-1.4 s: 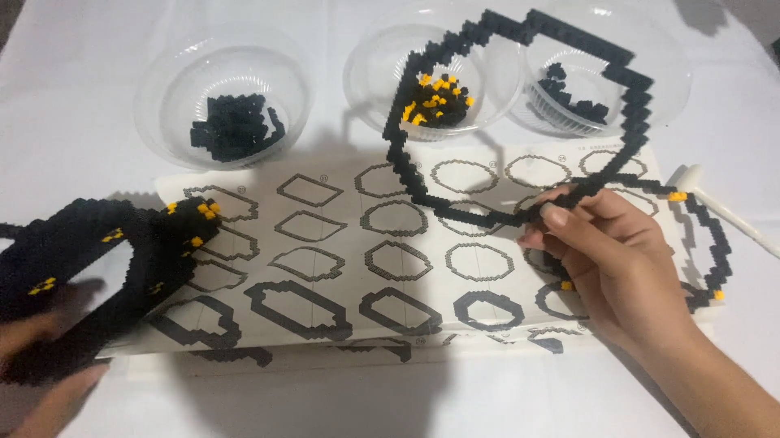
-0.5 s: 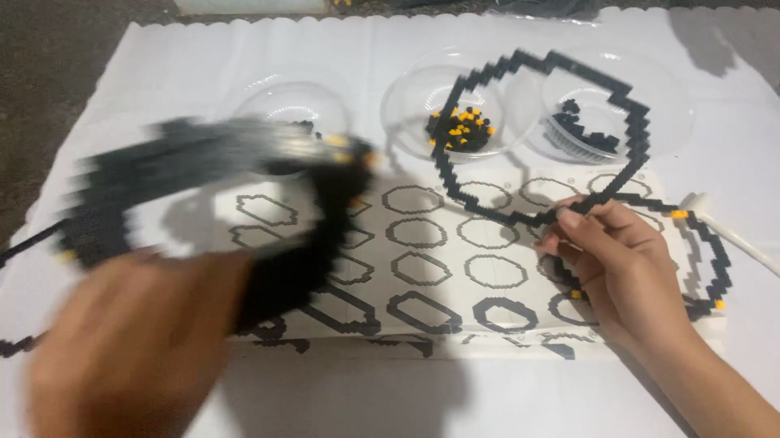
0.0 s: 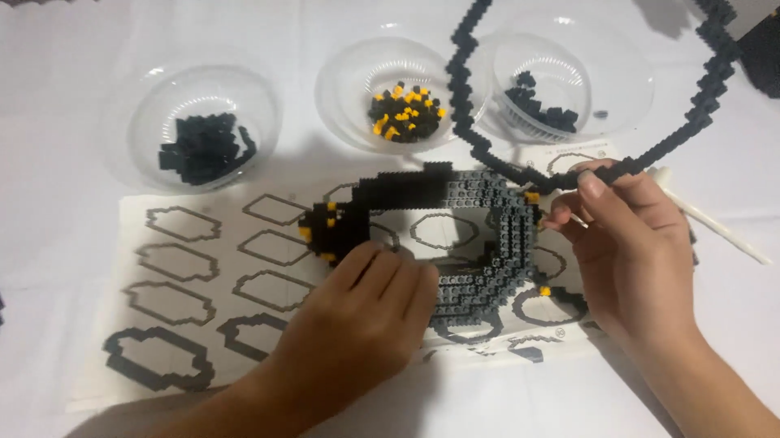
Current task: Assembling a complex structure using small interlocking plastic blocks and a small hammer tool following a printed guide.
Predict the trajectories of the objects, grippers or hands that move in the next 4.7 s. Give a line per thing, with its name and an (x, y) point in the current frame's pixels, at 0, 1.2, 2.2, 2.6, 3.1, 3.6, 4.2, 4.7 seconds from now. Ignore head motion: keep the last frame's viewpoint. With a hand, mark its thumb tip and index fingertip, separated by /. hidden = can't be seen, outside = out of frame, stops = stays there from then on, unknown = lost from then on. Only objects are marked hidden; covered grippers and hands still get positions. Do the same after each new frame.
thin black block ring: (592, 67) (512, 112) (501, 122) (502, 122) (500, 127) (505, 120) stops
thick black and yellow hollow block structure: (427, 241) (411, 237) stops
left hand: (426, 269)/(418, 276) (482, 400)/(469, 405) (458, 370)/(467, 364) (482, 356)/(474, 374) (471, 392)/(472, 367) (482, 390)/(478, 382) (465, 389)/(467, 361) (473, 395)/(469, 377)
right hand: (585, 184)/(586, 188) (535, 213)/(540, 204) (533, 217)/(529, 201) (531, 215)/(531, 201) (536, 214)/(538, 196) (534, 212)/(532, 197) (536, 214)/(542, 209) (535, 210)/(543, 203)

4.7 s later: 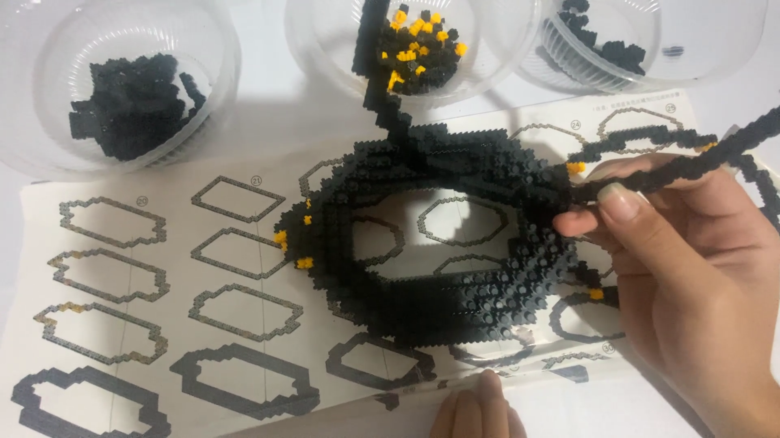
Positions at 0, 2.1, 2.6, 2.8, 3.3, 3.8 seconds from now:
thin black block ring: (583, 55) (637, 31) (607, 45) (602, 48) (615, 45) (621, 38)
left hand: (494, 398)/(489, 378) (526, 421)/(500, 416) unknown
right hand: (614, 199)/(628, 189) (631, 190)/(648, 204) (622, 184)/(640, 188) (615, 179)/(620, 173) (624, 190)/(647, 197) (631, 185)/(653, 212)

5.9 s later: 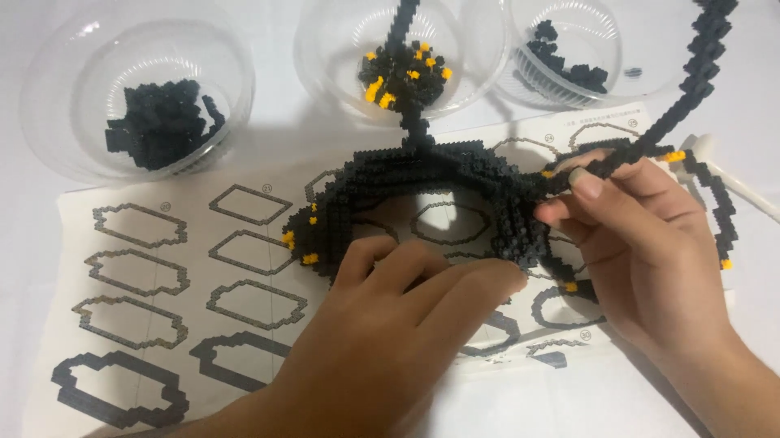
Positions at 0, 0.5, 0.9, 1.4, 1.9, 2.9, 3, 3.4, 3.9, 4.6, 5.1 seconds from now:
thin black block ring: (558, 63) (534, 79) (527, 92) (524, 90) (523, 90) (543, 92) (548, 91) (549, 97) (550, 102) (510, 127) (446, 238)
left hand: (451, 310)/(508, 278) (453, 316)/(511, 281) (469, 301)/(518, 279) (486, 287)/(527, 292) (497, 289)/(527, 290) (492, 285)/(527, 289) (486, 288)/(525, 289) (495, 290)/(521, 288) (520, 354)/(514, 292) (464, 371)/(522, 299) (316, 290)/(311, 261)
right hand: (581, 185)/(603, 208) (591, 212)/(611, 235) (589, 210)/(576, 222) (585, 209)/(580, 227) (584, 209)/(582, 229) (596, 201)/(591, 219) (594, 204)/(617, 230) (594, 207)/(600, 218) (595, 213)/(623, 237) (603, 240)/(593, 260) (553, 293)/(575, 292)

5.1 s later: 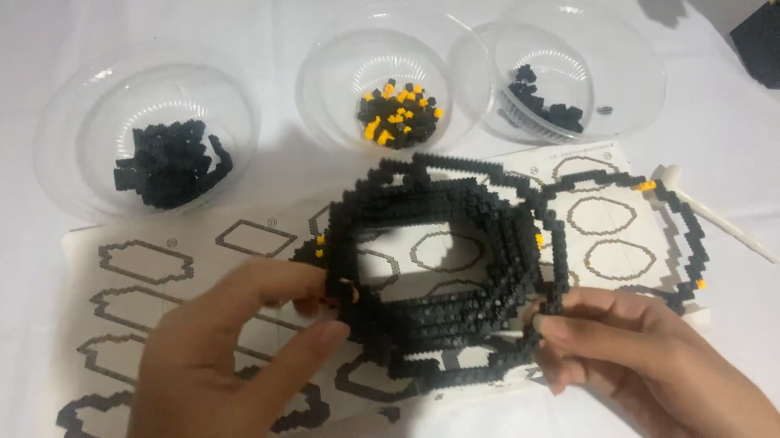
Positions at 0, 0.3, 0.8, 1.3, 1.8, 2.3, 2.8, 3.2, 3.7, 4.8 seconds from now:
thin black block ring: (448, 270) (451, 268) (436, 258) (435, 259) (476, 258) (495, 224) (522, 225) (558, 184) (598, 161) (580, 125)
left hand: (333, 325)/(329, 298) (343, 328)/(336, 310) (328, 315)/(321, 292) (329, 313)/(330, 284) (342, 315)/(335, 290) (351, 291)/(347, 264) (376, 295)/(372, 266) (451, 356)/(450, 306) (499, 313)/(481, 310) (474, 373)/(456, 350)
right hand: (547, 318)/(567, 316) (538, 286)/(555, 283) (530, 266)/(542, 266) (527, 269)/(531, 272) (561, 325)/(560, 333) (591, 322)/(580, 333) (614, 299)/(614, 331) (641, 291)/(638, 322) (640, 273)/(633, 300) (607, 246)/(609, 262)

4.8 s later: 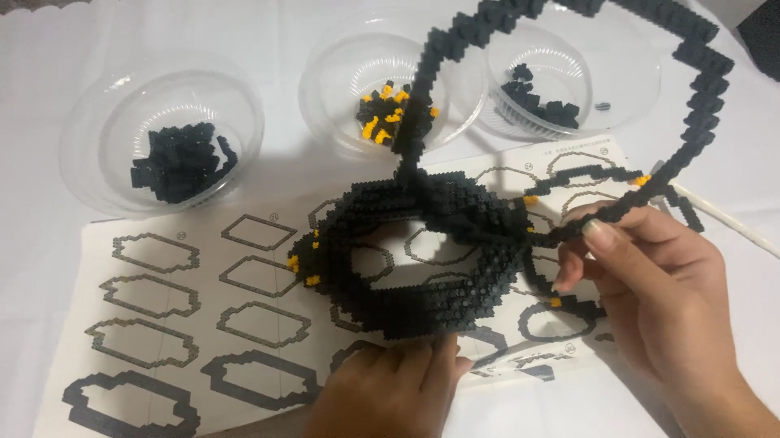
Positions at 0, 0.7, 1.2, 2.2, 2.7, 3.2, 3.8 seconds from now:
thin black block ring: (563, 116) (549, 118) (537, 120) (528, 131) (442, 267) (488, 247) (499, 266)
left hand: (465, 359)/(447, 336) (461, 354)/(447, 336) (462, 353)/(449, 337) (477, 368)/(460, 347) (464, 373)/(440, 324) (481, 336)/(473, 326) outside/(503, 418)
right hand: (593, 233)/(594, 248) (588, 233)/(577, 249) (604, 219)/(577, 250) (601, 221)/(572, 236) (548, 326)/(528, 370) (562, 327)/(550, 359) (569, 349)/(551, 352)

